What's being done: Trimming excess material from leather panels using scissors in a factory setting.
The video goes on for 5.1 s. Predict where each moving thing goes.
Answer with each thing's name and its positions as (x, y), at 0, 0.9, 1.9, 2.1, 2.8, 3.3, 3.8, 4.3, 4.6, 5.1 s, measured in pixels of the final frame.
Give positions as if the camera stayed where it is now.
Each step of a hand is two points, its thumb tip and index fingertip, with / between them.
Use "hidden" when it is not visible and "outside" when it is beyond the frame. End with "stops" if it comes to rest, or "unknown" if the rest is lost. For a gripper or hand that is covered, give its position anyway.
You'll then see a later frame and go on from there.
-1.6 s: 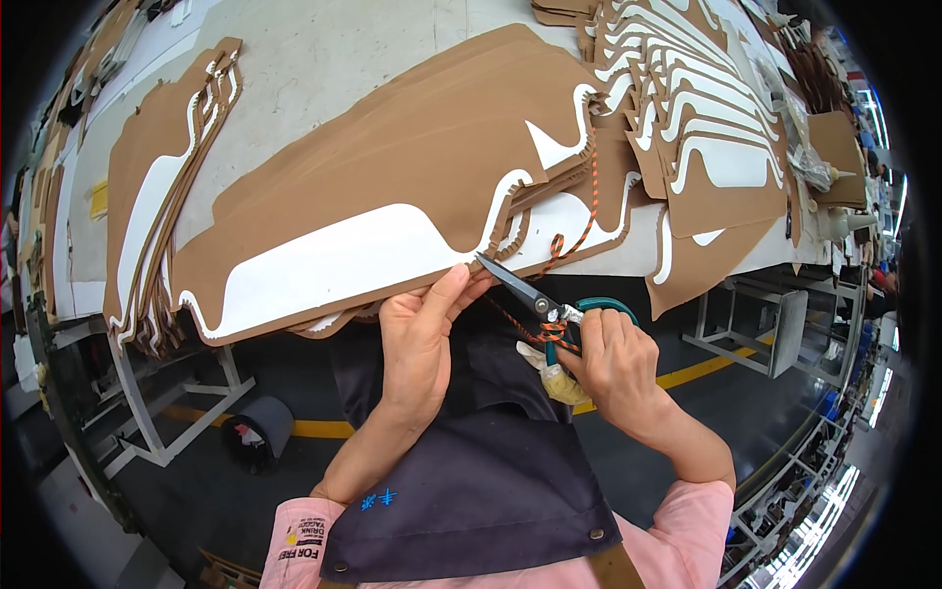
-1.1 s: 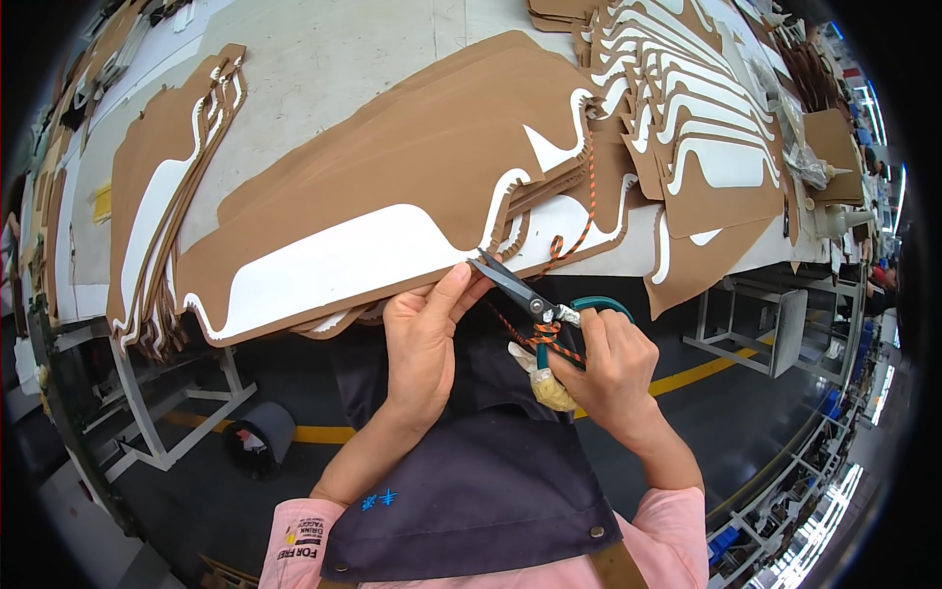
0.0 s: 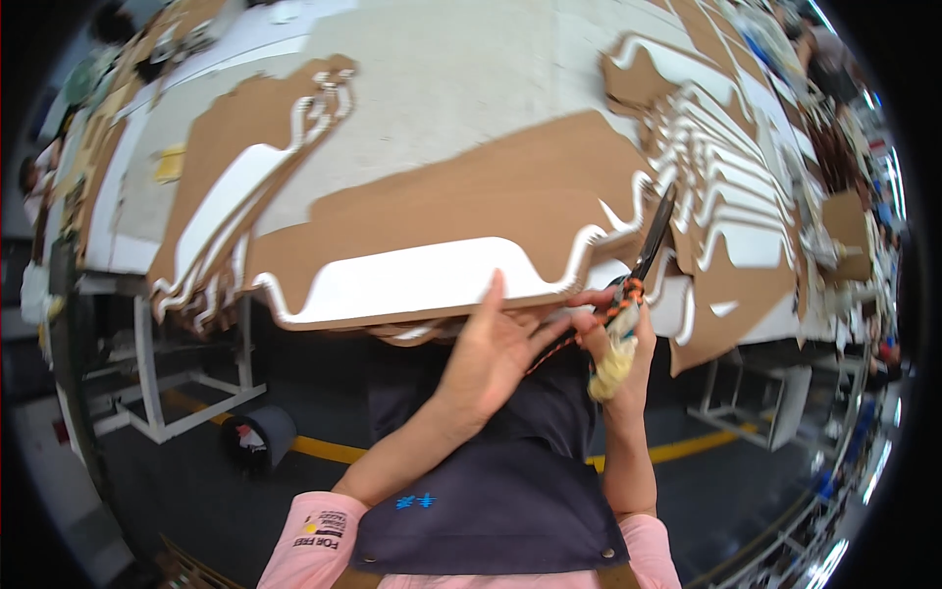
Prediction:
green-handled scissors with orange cord: (634, 280) (560, 130) (569, 340) (572, 354) (518, 424) (553, 399) (610, 340) (616, 321) stops
brown leather panel with white backing: (427, 250) (230, 174) (226, 166) stops
brown leather panel with white backing: hidden (451, 238) (476, 227) (474, 231) (492, 287) (443, 254) (460, 241) (458, 247) stops
left hand: (492, 272)/(540, 267) (170, 261)/(181, 244) (372, 270)/(390, 270) (382, 273)/(398, 278) (430, 374)/(446, 369) (285, 333)/(315, 305) (499, 299)/(527, 292) (557, 269)/(576, 270) (555, 275)/(577, 276) (553, 280)/(574, 278)
right hand: (579, 312)/(597, 297) (529, 139)/(547, 97) (569, 376)/(584, 354) (564, 390)/(581, 368) (529, 448)/(548, 424) (550, 429)/(571, 410) (609, 376)/(632, 359) (626, 356)/(653, 331) stops

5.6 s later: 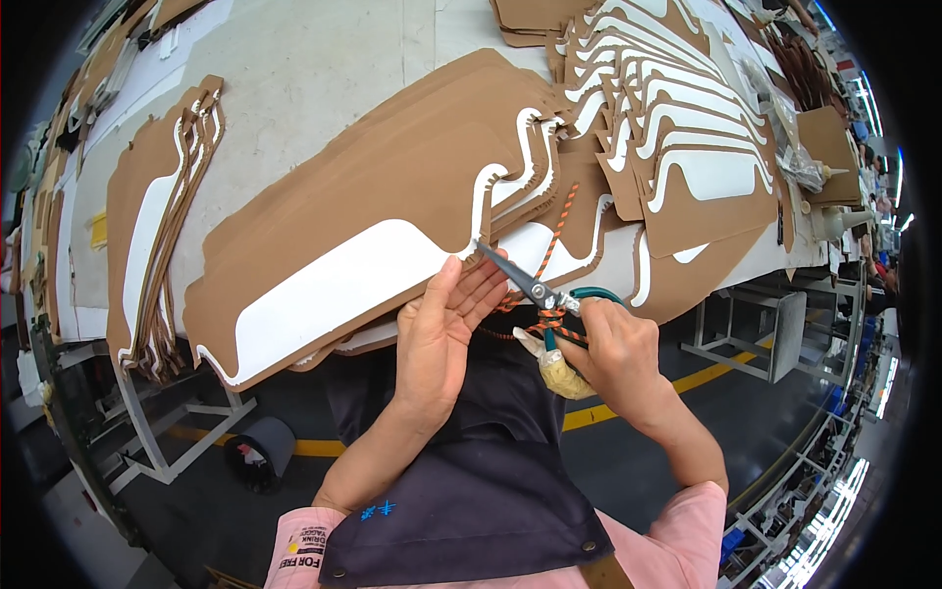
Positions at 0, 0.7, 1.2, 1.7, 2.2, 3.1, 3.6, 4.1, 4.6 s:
green-handled scissors with orange cord: (543, 296) (532, 313) (536, 314) (535, 315) (542, 308) (538, 314) (583, 284) (553, 286) (561, 292)
right hand: (561, 340)/(584, 313) (550, 349)/(582, 314) (553, 355)/(585, 323) (552, 358)/(580, 334) (559, 346)/(588, 314) (553, 355)/(578, 332) (594, 321)/(619, 292) (578, 328)/(603, 289) (574, 330)/(599, 302)

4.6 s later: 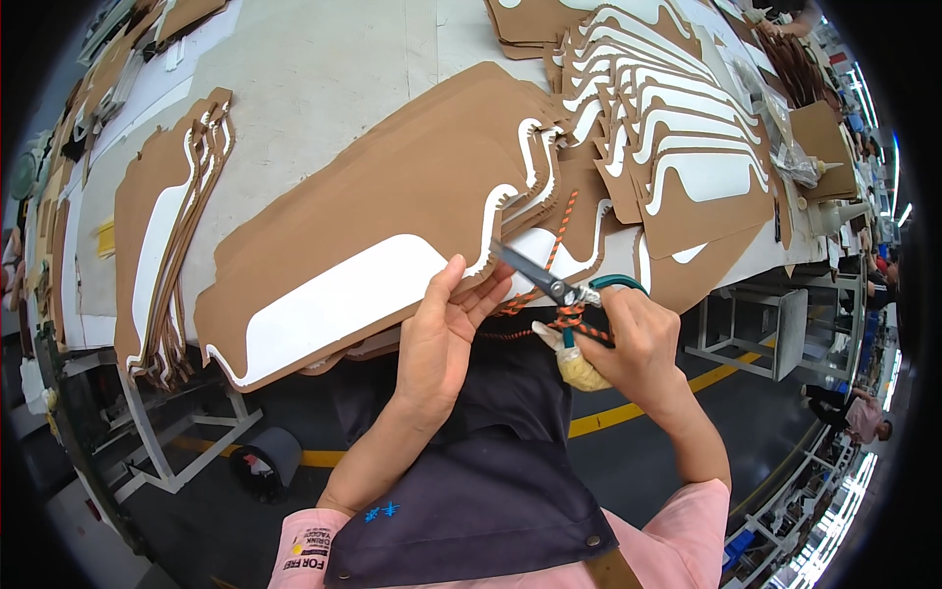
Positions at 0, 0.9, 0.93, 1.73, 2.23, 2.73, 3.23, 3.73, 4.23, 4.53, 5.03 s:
green-handled scissors with orange cord: (562, 293) (554, 305) (556, 303) (576, 293) (564, 289) (614, 261) (552, 274) (535, 311) (464, 336) (445, 340) (320, 311)
brown leather panel with white backing: (350, 262) (340, 266) (338, 263) (343, 253) (356, 255) (320, 253) (117, 184) (138, 238) stops
brown leather panel with white backing: hidden hidden hidden hidden hidden hidden (350, 241) (350, 241) (350, 241) (351, 240) (366, 211)
left hand: (455, 260)/(482, 243) (452, 275)/(480, 267) (452, 274)/(481, 265) (487, 259)/(496, 248) (487, 265)/(493, 257) (331, 281)/(366, 247) (93, 249)/(113, 218) (222, 363)/(238, 342) (240, 372)/(255, 344) (248, 349)/(270, 326) (264, 331)/(280, 309)
right hand: (576, 329)/(600, 301) (575, 341)/(595, 316) (573, 343)/(593, 317) (590, 327)/(615, 312) (581, 330)/(607, 305) (608, 295)/(619, 280) (549, 308)/(557, 293) (530, 338)/(536, 321) (478, 372)/(480, 350) (463, 376)/(468, 354) (356, 344)/(324, 298)

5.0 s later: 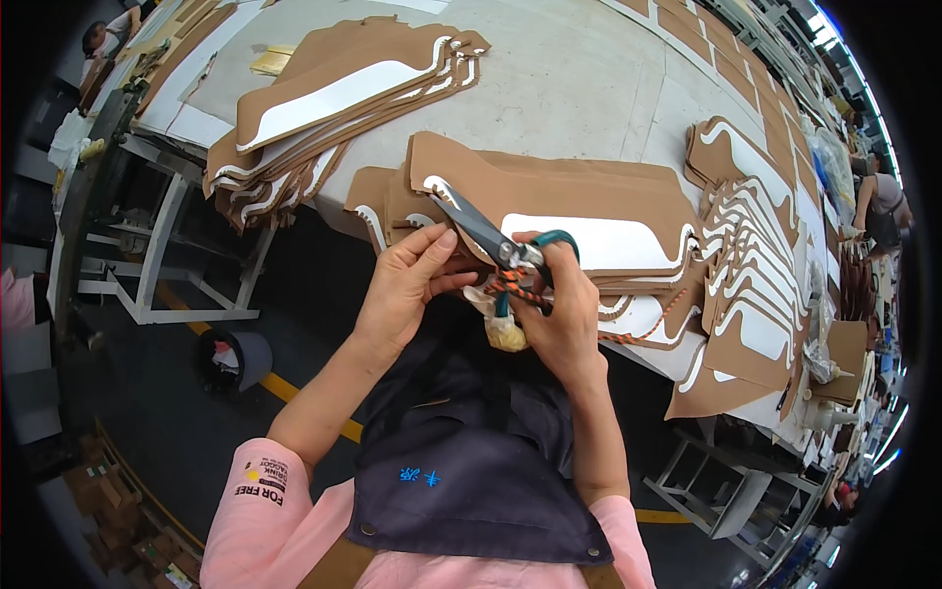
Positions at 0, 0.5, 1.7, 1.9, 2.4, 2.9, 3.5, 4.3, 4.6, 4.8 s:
green-handled scissors with orange cord: (508, 255) (595, 257) (533, 383) (542, 373) (623, 352) (612, 347) (612, 354) (621, 354) (601, 358) (596, 361)
brown leather panel with white backing: (567, 214) (552, 208) (477, 240) stops
left hand: (447, 237)/(466, 232) (445, 262)/(458, 264) (331, 253)/(350, 240) (368, 244)/(389, 245) (562, 285)/(587, 295) (570, 283)/(591, 292) (571, 283)/(593, 295) (565, 285)/(585, 296) stops
right hand: (508, 299)/(531, 248) (553, 271)/(578, 261) (521, 403)/(551, 380) (537, 400)/(565, 379) (616, 389)/(644, 372) (616, 380)/(647, 358) (612, 387)/(645, 368) (615, 391)/(648, 369) (600, 393)/(635, 371) (593, 395)/(629, 378)

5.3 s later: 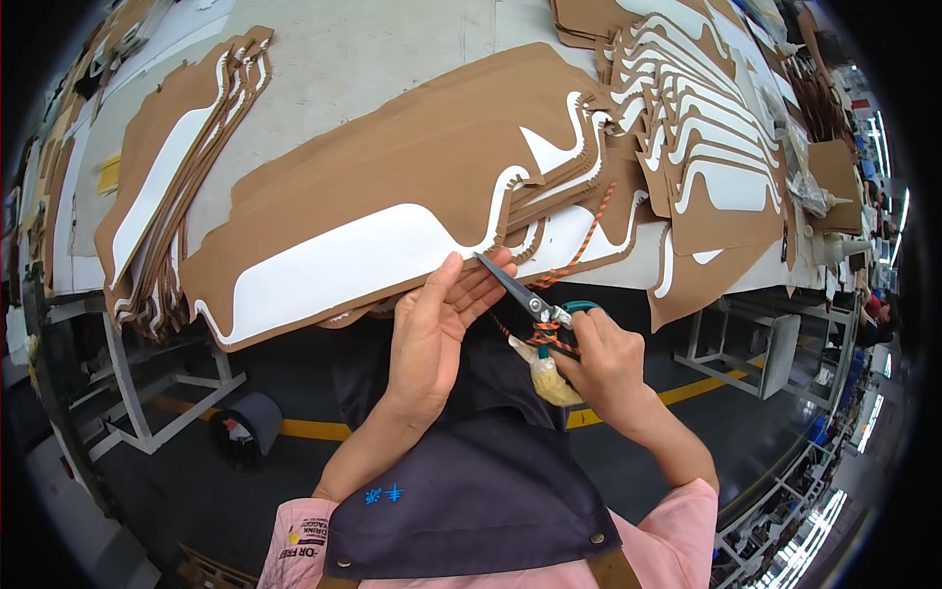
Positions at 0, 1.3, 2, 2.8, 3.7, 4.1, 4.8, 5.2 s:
green-handled scissors with orange cord: (539, 309) (492, 348) (514, 362) (522, 358) (528, 355) (530, 349) (526, 352) (549, 346)
brown leather panel with white backing: (344, 236) (415, 193) (446, 207) (460, 198) (471, 196) stops
left hand: (447, 254)/(485, 247) (374, 312)/(403, 309) (443, 319)/(457, 307) (458, 323)/(473, 307) (451, 310)/(465, 295) (457, 311)/(470, 295) stops
right hand: (552, 348)/(573, 321) (504, 386)/(524, 354) (516, 404)/(548, 375) (525, 402)/(553, 378) (528, 392)/(563, 360) (530, 389)/(564, 359) (525, 393)/(554, 367) (540, 390)/(563, 369)

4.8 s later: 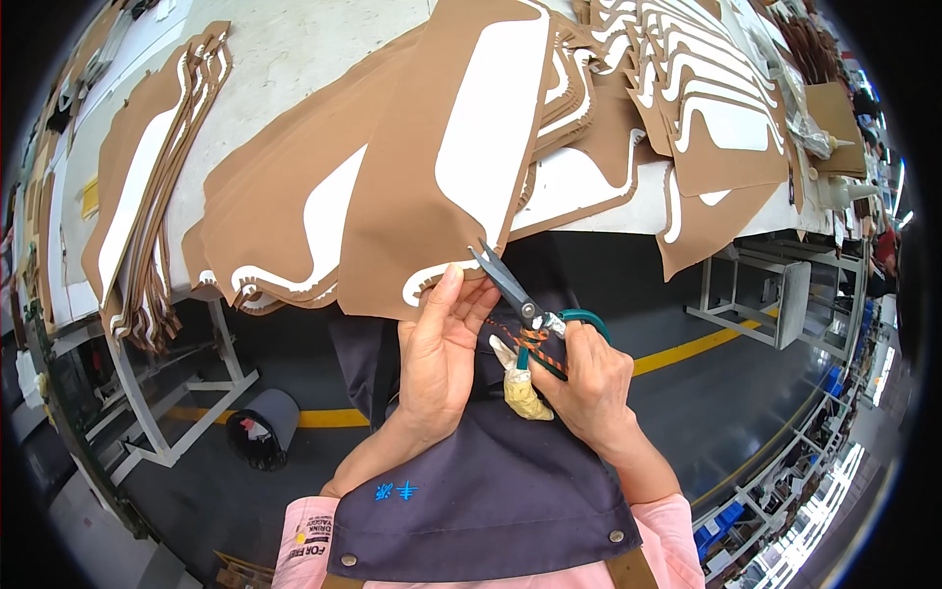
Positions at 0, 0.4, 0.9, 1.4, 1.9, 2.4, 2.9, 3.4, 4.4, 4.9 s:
green-handled scissors with orange cord: (531, 312) (556, 304) (531, 309) (572, 288) (541, 295) (539, 296) (557, 285) (547, 279) outside outside
brown leather panel with white backing: (450, 147) (451, 149) (452, 149) (446, 147) (448, 146) (445, 146) (442, 148) (436, 148) (239, 196) (105, 219)
left hand: (446, 274)/(462, 259) (448, 275)/(466, 258) (457, 281)/(457, 258) (452, 271)/(455, 245) (460, 271)/(453, 248) (456, 269)/(461, 250) (466, 263)/(480, 246) (463, 267)/(472, 248) (221, 304)/(220, 282) (118, 313)/(136, 301)
right hand: (535, 357)/(563, 326) (551, 352)/(574, 327) (537, 349)/(573, 313) (557, 340)/(579, 308) (560, 331)/(591, 291) (557, 333)/(583, 300) (576, 320)/(602, 280) (575, 318)/(600, 274) (388, 26)/(419, 12) (420, 36)/outside

